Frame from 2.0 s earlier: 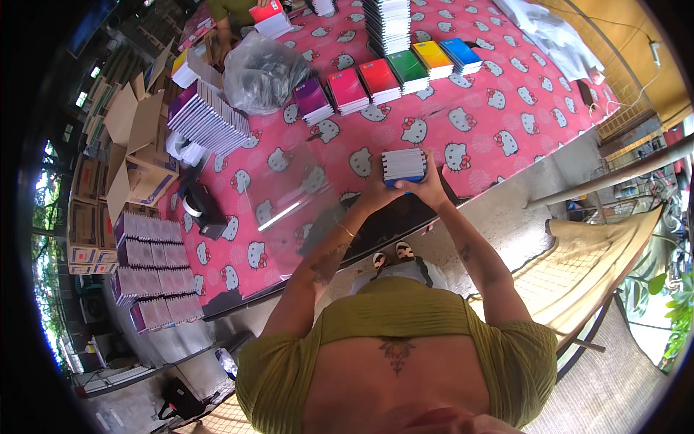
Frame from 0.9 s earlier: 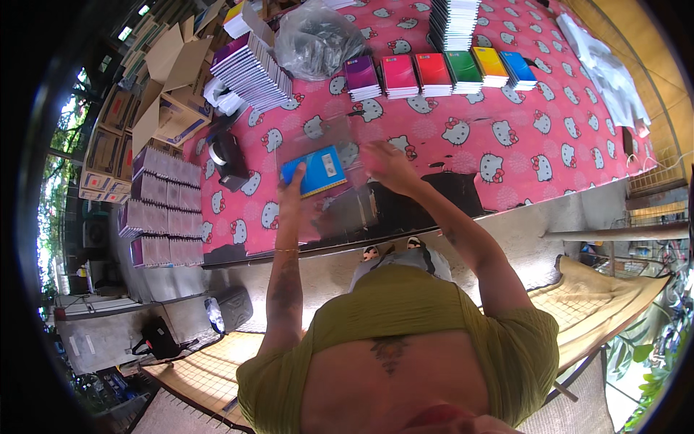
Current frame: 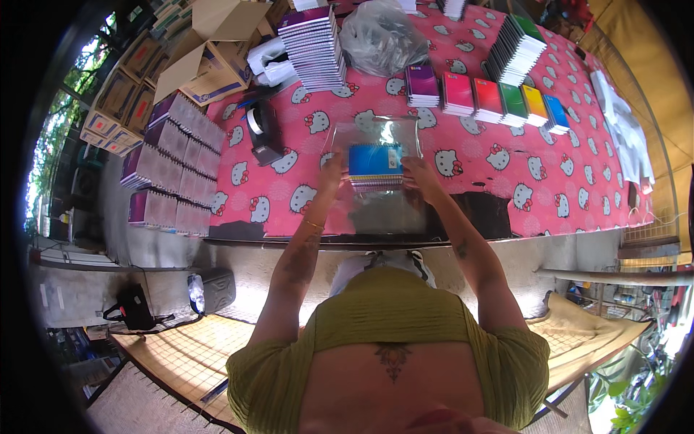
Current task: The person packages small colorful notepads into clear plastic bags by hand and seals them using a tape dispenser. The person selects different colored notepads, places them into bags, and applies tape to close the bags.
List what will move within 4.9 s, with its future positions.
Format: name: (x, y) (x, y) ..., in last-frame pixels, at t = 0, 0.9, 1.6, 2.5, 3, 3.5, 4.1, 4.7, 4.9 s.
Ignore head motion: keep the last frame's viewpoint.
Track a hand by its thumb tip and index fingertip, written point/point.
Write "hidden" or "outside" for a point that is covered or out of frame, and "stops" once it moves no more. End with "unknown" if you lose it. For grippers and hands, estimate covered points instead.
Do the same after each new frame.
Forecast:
clear plastic wrapper: (375, 174) (376, 158) stops
left hand: (337, 148)/(343, 159) (337, 175)/(338, 169) (371, 130)/(369, 128) (373, 162)/(376, 156) (372, 169)/(376, 158) (295, 162)/(284, 153) (257, 159)/(254, 162) (374, 168)/(356, 170) (372, 178)/(358, 173)
right hand: (403, 159)/(400, 161) (415, 170)/(417, 163) (364, 198)/(365, 173) (365, 195)/(364, 173) (383, 182)/(383, 159) (388, 181)/(385, 164) (390, 181)/(387, 168) (383, 182)/(384, 166) (380, 174)/(381, 156)

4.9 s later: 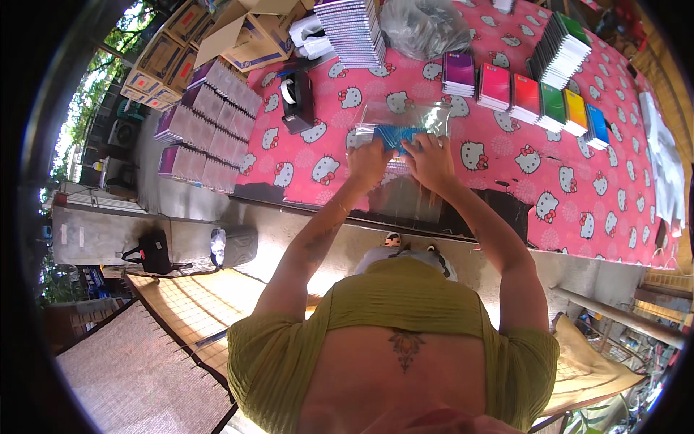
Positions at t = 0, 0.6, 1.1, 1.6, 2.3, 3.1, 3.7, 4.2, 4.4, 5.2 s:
left hand: (396, 158)/(383, 151) (357, 130)/(352, 115) (293, 121)/(293, 123) (381, 127)/(388, 117) (411, 121)/(404, 88) (390, 110)/(392, 100) (394, 146)/(396, 131) (372, 114)/(371, 98) (292, 106)/(284, 108) (404, 124)/(400, 114)
right hand: (403, 155)/(407, 137) (417, 129)/(419, 115) (388, 141)/(388, 125) (383, 145)/(387, 126) (413, 147)/(413, 126) (411, 122)/(409, 104) (411, 144)/(409, 134) (409, 131)/(417, 111) (408, 130)/(418, 112) (412, 133)/(419, 117)

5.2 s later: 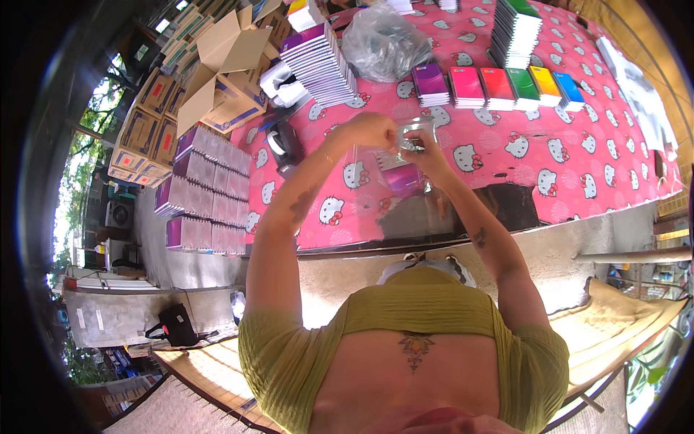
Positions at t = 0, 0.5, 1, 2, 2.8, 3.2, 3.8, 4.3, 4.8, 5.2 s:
stack of small spiral notepads: (399, 171) (402, 177) (398, 180) (411, 185) (404, 186) (412, 183) (410, 183) (413, 182) stops
clear plastic wrapper: (401, 162) (402, 167) (398, 178) (408, 175) (402, 175) (412, 172) stops
left hand: (393, 148)/(386, 140) (399, 139)/(390, 123) (412, 172)/(393, 133) (281, 160)/(281, 161) (386, 164)/(393, 158) (414, 162)/(419, 153) (400, 165)/(402, 152) (405, 165)/(401, 160) (302, 152)/(291, 152) (284, 168)/(285, 166)
right hand: (402, 155)/(405, 138) (405, 148)/(405, 134) (405, 191)/(392, 195) (402, 188)/(397, 167) (408, 178)/(408, 154) (423, 199)/(417, 176) (411, 167)/(406, 147) (415, 175)/(413, 149) (413, 166)/(413, 146) (420, 165)/(420, 146)

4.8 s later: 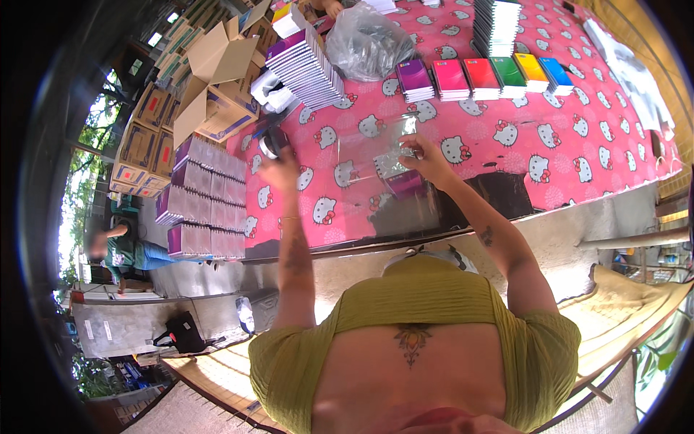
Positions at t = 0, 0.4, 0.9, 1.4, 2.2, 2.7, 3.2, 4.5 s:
stack of small spiral notepads: (400, 175) (399, 174) (399, 178) (397, 174) (167, 248) (161, 245) stops
clear plastic wrapper: (398, 168) (397, 167) (397, 171) (396, 169) (167, 248) (161, 245) stops
left hand: (286, 159)/(275, 161) (271, 176)/(272, 174) (389, 157)/(381, 150) (375, 143)/(377, 141) (156, 258)/(165, 263) (232, 188)/(222, 185) (535, 100)/(533, 75) (534, 124)/(529, 117)
right hand: (395, 162)/(394, 143) (402, 161)/(401, 142) (399, 162)/(399, 138) (410, 153)/(409, 140) (425, 168)/(419, 160) (443, 156)/(447, 139) (560, 98)/(558, 78) (557, 139)/(552, 131)

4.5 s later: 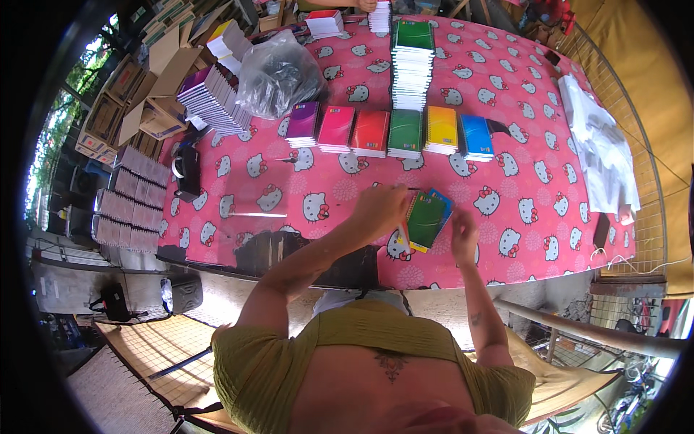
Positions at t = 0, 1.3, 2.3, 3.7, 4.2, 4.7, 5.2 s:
stack of assorted colorful notepads: (427, 219) (427, 219) (421, 222) (420, 219) (417, 221) (418, 247) (399, 221)
purple notepad: (303, 119) (303, 119) (303, 119) (322, 107) (419, 221) (422, 238) hidden
blue notepad: (476, 135) (476, 135) (474, 139) (422, 217) hidden hidden hidden
green notepad: (406, 130) (409, 127) (407, 203) (401, 201) (405, 195) hidden hidden
yellow notepad: (441, 125) (446, 125) (422, 227) hidden hidden hidden hidden
left hand: (408, 201)/(408, 191) (405, 150)/(412, 138) (394, 245)/(407, 235) (319, 121)/(322, 114) (414, 211)/(401, 182) (401, 256)/(419, 235) (405, 234)/(388, 198)
right hand: (449, 218)/(448, 208) (443, 154)/(442, 133) (474, 165)/(476, 147) (432, 227)/(457, 214) (427, 211)/(431, 209) (440, 215)/(427, 203) (399, 223)/(424, 199)

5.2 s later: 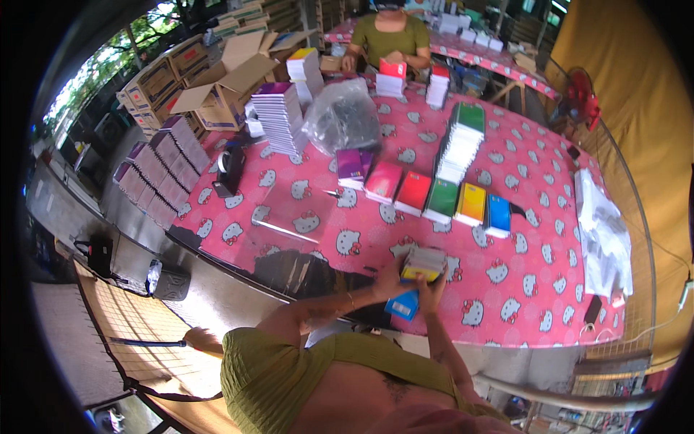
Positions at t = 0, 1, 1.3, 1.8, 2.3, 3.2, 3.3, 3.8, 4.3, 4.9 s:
stack of assorted colorful notepads: (421, 271) (417, 264) (427, 267) (300, 218) (329, 247) (364, 254) (362, 252) (382, 262) (411, 282) (409, 283)
clear plastic wrapper: (291, 217) (291, 217) (291, 217) (291, 217) (291, 217) (378, 251) (382, 254) (419, 265) (411, 272) (407, 284)
left hand: (421, 285)/(412, 251) (410, 284)/(411, 245) (432, 283)/(440, 235) (301, 212)/(285, 203) (325, 230)/(326, 235) (360, 234)/(361, 243) (358, 233)/(358, 241) (374, 243)/(375, 249) (414, 266)/(396, 271) (397, 259)/(385, 270)
right hand: (418, 274)/(442, 258) (404, 277)/(426, 257) (411, 273)/(425, 259) (322, 257)/(336, 232) (354, 292)/(370, 257) (396, 256)/(409, 240) (399, 256)/(405, 241) (448, 268)/(457, 253) (416, 310)/(439, 278) (439, 293)/(444, 284)

